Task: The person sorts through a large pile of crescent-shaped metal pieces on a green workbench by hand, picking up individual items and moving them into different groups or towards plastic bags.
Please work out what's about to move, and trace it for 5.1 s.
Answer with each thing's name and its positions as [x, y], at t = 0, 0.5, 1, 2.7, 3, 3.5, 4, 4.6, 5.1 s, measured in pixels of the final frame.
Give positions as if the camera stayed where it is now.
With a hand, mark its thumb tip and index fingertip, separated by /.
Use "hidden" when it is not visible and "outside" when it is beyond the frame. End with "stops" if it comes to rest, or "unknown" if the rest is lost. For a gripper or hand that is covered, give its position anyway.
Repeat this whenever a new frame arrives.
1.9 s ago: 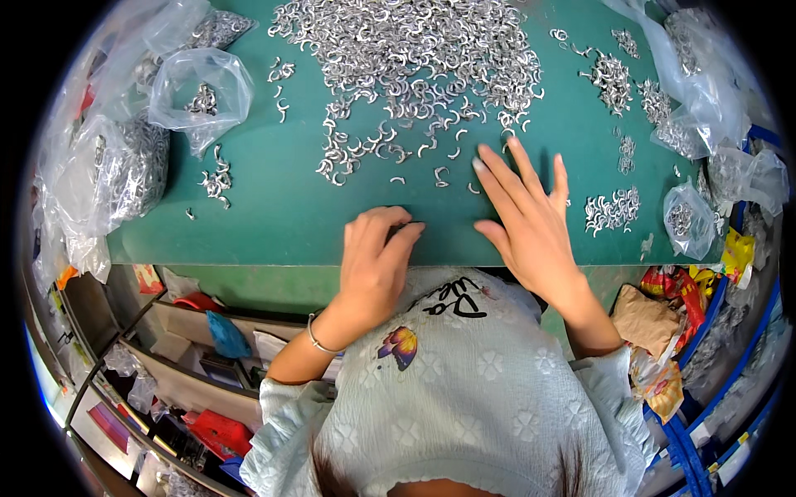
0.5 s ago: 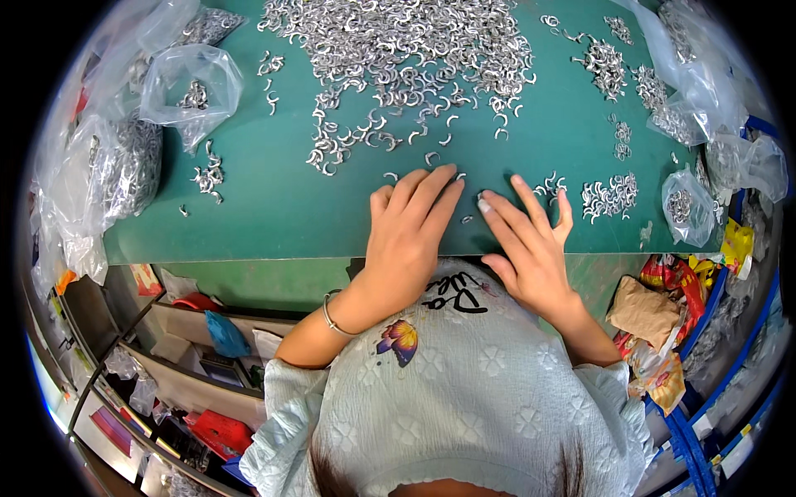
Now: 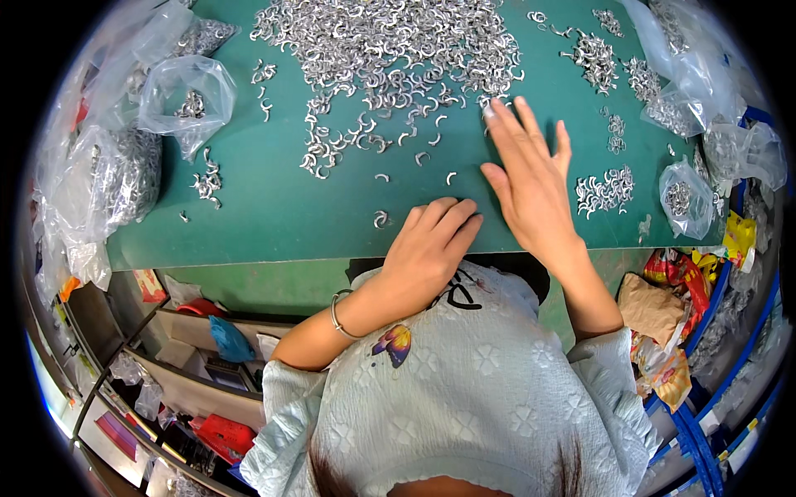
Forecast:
left hand: [460, 250]/[476, 216] [447, 260]/[459, 237] [444, 251]/[461, 234] [423, 234]/[427, 208] [425, 244]/[421, 215] [394, 243]/[394, 219] [391, 230]/[389, 210] [228, 187]/[209, 175] [241, 207]/[225, 192]
right hand: [484, 173]/[488, 124] [454, 199]/[446, 150] [487, 197]/[489, 145] [482, 248]/[478, 210] [484, 238]/[482, 203] [482, 231]/[474, 204] [455, 239]/[444, 217] [460, 228]/[450, 209] [461, 228]/[455, 211]

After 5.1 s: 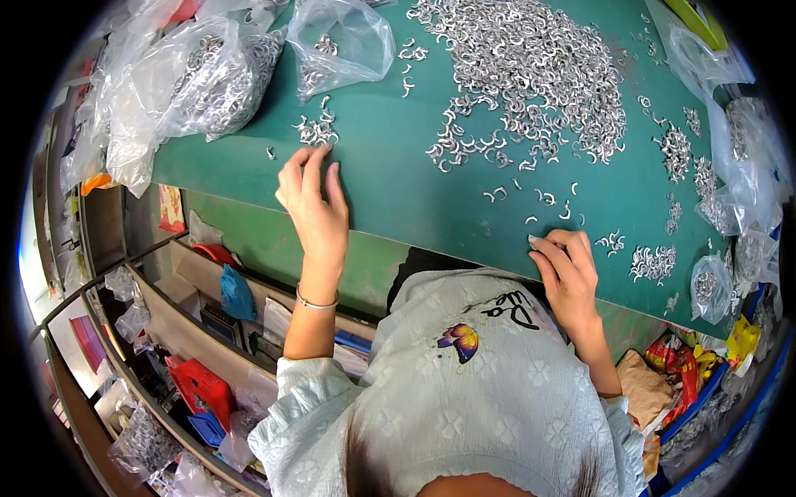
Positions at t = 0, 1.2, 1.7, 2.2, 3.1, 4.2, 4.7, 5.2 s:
small open clear plastic bag of metal pieces: [340, 43] [340, 43] [340, 43] [336, 37] [302, 52] [301, 42] stops
small bunch of crescent metal pieces: [316, 128] [308, 134] [306, 140] [306, 140] [308, 140] [262, 147] [272, 154] [272, 154]
pair of curved silver metal pieces: hidden [336, 146] [359, 110] [359, 84] stops
left hand: [335, 166]/[326, 145] [310, 152]/[312, 131] [272, 157]/[264, 140] [290, 144]/[276, 133] [321, 142]/[301, 114] [315, 143]/[301, 126] [379, 105]/[379, 88] [408, 124]/[419, 90]
right hand: [533, 257]/[537, 240] [383, 188]/[360, 156] [367, 116]/[366, 103] [392, 22]/[412, 46] [345, 44]/[368, 24] [429, 94]/[416, 72] [449, 112]/[435, 74] [453, 200]/[430, 151]

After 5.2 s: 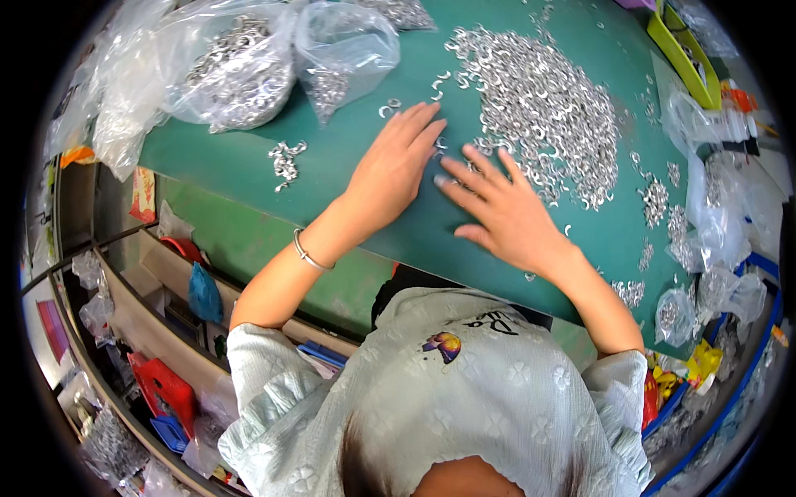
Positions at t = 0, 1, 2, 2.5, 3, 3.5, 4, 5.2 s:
silver crescent metal piece: hidden hidden hidden hidden hidden [502, 222] [486, 202] [496, 207]
left hand: [426, 154]/[444, 123] [518, 287]/[535, 272] [506, 241]/[522, 235] [534, 251]/[552, 240] [513, 254]/[528, 250] [474, 207]/[485, 196] [478, 219]/[489, 207] [504, 275]/[529, 266]
right hand: [458, 231]/[444, 183] [554, 273]/[561, 265] [565, 279]/[575, 270] [577, 285]/[589, 275] [552, 256]/[565, 229] [544, 278]/[562, 246] [524, 273]/[538, 237] [547, 285]/[560, 249]

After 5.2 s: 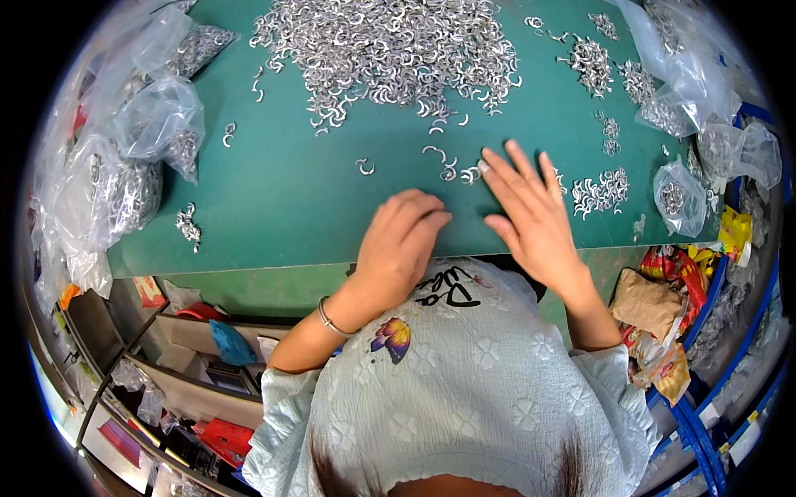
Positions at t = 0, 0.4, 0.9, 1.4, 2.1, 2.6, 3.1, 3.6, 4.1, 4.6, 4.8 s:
silver crescent metal piece: [432, 149] [421, 147] [417, 146] [417, 146] [417, 146] [417, 146] [417, 146] [417, 146] [417, 146] [472, 188] [491, 204]
left hand: [426, 228]/[446, 207] [420, 177]/[435, 155] [444, 206]/[454, 189] [420, 194]/[431, 176] [410, 202]/[413, 180] [408, 204]/[414, 185] [409, 209]/[415, 190] [413, 204]/[417, 187] [410, 195]/[419, 182] [400, 202]/[407, 190] [400, 206]/[403, 189]
right hand: [489, 217]/[484, 170] [502, 217]/[505, 173] [488, 250]/[485, 210] [487, 241]/[485, 188] [491, 233]/[479, 193] [492, 241]/[483, 200] [481, 210]/[473, 166] [474, 223]/[468, 185] [511, 202]/[517, 168] [429, 210]/[414, 161] [497, 227]/[489, 178]

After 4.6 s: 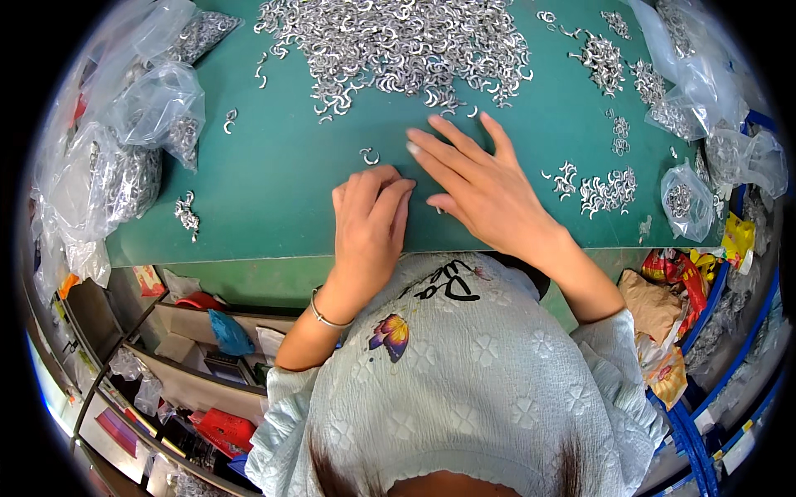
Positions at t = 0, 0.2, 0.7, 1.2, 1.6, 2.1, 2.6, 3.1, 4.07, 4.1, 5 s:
silver crescent metal piece: [478, 183] [496, 200] hidden hidden hidden hidden hidden hidden hidden hidden hidden
left hand: [403, 195]/[411, 183] [404, 199]/[408, 182] [403, 198]/[400, 176] [392, 200]/[390, 184] [400, 195]/[399, 178] [405, 199]/[404, 184] [405, 199]/[406, 184] [411, 193]/[413, 182] [423, 192]/[424, 172] [425, 192]/[426, 172] [427, 193]/[432, 174]
right hand: [433, 204]/[419, 153] [501, 223]/[495, 173] [484, 204]/[484, 174] [507, 126]/[502, 120] outside [620, 17]/[622, 17] [617, 18]/[618, 16] [461, 109]/[448, 68] [470, 162]/[456, 127] [466, 155]/[451, 120] [514, 202]/[509, 177]

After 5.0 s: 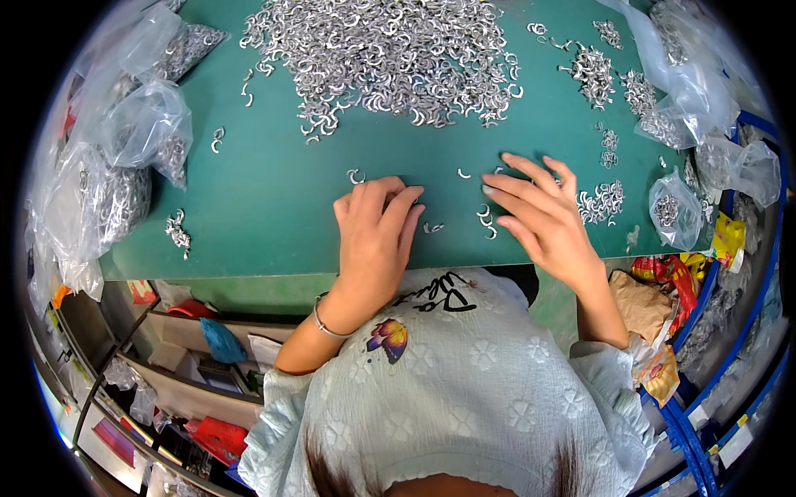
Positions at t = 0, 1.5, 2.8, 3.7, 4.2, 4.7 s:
silver crescent metal piece: [356, 176] [356, 176] [356, 176] [229, 162] [222, 164] [222, 164]
left hand: [415, 209]/[420, 191] [420, 236]/[423, 224] [342, 249]/[337, 241] [350, 246]/[344, 240] [358, 233]/[352, 223] [356, 224]/[353, 217]
right hand: [501, 218]/[497, 193] [481, 244]/[468, 222] [395, 216]/[393, 204] [241, 165]/[235, 153] [366, 169]/[361, 159] [390, 159]/[384, 153]

